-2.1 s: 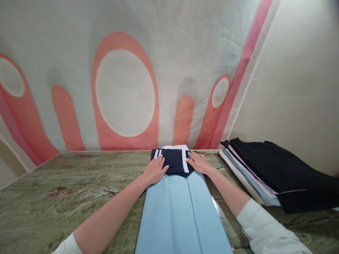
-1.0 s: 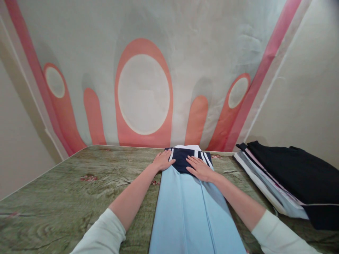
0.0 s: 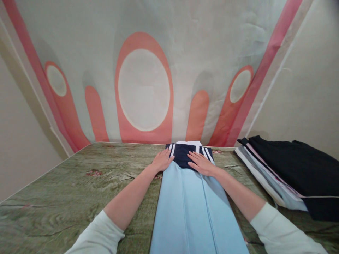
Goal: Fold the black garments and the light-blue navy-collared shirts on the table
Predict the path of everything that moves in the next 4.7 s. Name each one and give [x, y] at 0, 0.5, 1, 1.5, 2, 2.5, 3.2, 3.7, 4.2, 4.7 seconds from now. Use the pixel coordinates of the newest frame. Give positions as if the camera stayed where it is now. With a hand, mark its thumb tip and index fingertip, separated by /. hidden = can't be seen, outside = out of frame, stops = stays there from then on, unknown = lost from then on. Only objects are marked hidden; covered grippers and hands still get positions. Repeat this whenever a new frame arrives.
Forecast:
light-blue shirt with navy shoulders: [192, 190] [193, 193] [192, 193] [192, 193] [194, 194] [195, 197] [195, 205] [194, 204] [195, 205] [192, 204]
left hand: [174, 157]/[172, 150] [185, 169]/[184, 159] [185, 169]/[184, 159] [185, 169]/[184, 159] [177, 171]/[178, 161] [181, 179]/[180, 166] [184, 200]/[183, 180] [187, 205]/[186, 185] outside [136, 249]/[129, 253]

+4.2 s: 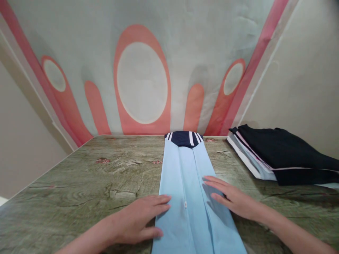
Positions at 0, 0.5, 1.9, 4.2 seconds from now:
light-blue shirt with navy shoulders: [190, 178] [187, 178] [178, 180] [175, 176]
left hand: [163, 240]/[175, 209] [146, 207]/[141, 211] [143, 160]/[145, 155] [125, 150]/[128, 150]
right hand: [213, 196]/[204, 184] [207, 199]/[208, 194] unknown

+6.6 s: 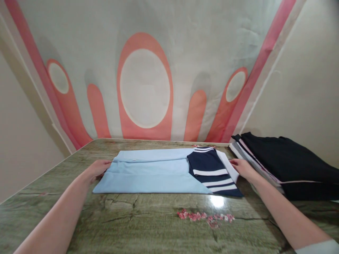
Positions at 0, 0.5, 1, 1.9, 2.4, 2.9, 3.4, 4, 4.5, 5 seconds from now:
light-blue shirt with navy shoulders: [169, 169] [170, 170] [171, 170] [169, 168] [167, 167] [166, 167] [167, 166] [168, 167] [174, 180] [174, 179]
left hand: [119, 167]/[117, 169] [100, 187]/[102, 190] [96, 189]/[94, 194] [105, 191]/[93, 205] [109, 204]/[98, 213] [106, 211]/[98, 217] [105, 206]/[95, 213] [129, 206]/[132, 184] unknown
right hand: [227, 165]/[227, 166] [229, 173]/[230, 175] [228, 168]/[226, 170] [223, 159]/[225, 155] [225, 159]/[226, 155] [222, 160]/[225, 157] [223, 160]/[226, 156] [195, 175]/[197, 164] [212, 167]/[208, 158] [192, 180]/[192, 166]

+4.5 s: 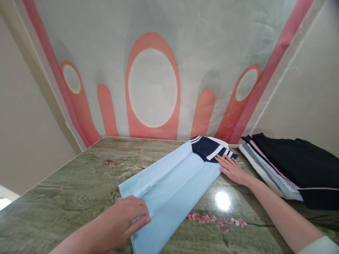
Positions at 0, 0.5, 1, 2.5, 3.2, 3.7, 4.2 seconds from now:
light-blue shirt with navy shoulders: [180, 179] [181, 178] [190, 184] [198, 187] [197, 183] stops
right hand: [220, 167]/[215, 158] [199, 180]/[199, 166] [206, 173]/[199, 163] [201, 154]/[199, 148] [196, 151]/[199, 144] [202, 149]/[208, 144] [205, 149]/[210, 144]

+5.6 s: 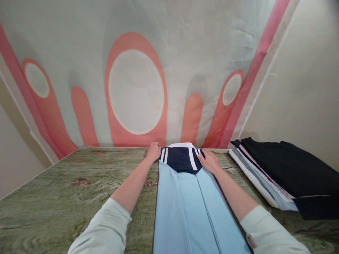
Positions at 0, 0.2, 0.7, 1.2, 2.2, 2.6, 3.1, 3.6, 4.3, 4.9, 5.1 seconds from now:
light-blue shirt with navy shoulders: [189, 196] [189, 197] [191, 202] [193, 209] [195, 210] [192, 207] [193, 214] [187, 179] [186, 181] [187, 177] [187, 177]
left hand: [161, 147]/[160, 145] [169, 157]/[168, 149] [167, 183]/[169, 170] [154, 231]/[168, 215] outside/[176, 251] outside/[189, 247] [175, 245]/[189, 248] [173, 176]/[175, 176] [173, 159]/[174, 159] [166, 152]/[166, 149] [164, 150]/[166, 151]
right hand: [199, 155]/[201, 150] [195, 158]/[197, 150] [206, 167]/[206, 158] [238, 220]/[218, 215] [240, 247]/[222, 242] [226, 239]/[209, 232] [223, 224]/[223, 233] [203, 177]/[199, 180] [202, 162]/[197, 160] [200, 158]/[200, 151] [200, 158]/[199, 151]

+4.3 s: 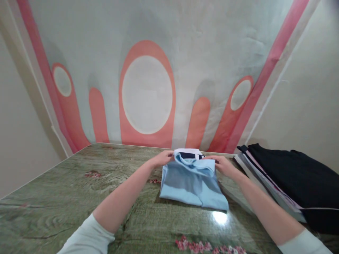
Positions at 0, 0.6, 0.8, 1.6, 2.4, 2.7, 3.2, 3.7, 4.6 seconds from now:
left hand: [179, 158]/[180, 159] [172, 152]/[173, 149] [170, 150]/[172, 151] [171, 163]/[171, 151] [173, 192]/[167, 169] [170, 190]/[172, 174] [172, 193]/[174, 182] [178, 205]/[179, 190] [173, 170]/[170, 159]
right hand: [207, 164]/[203, 162] [205, 160]/[206, 154] [205, 160]/[204, 154] [205, 162]/[204, 153] [212, 171]/[212, 165] [216, 187]/[215, 176] [217, 189]/[216, 181] [218, 189]/[216, 181] [212, 155]/[213, 153]

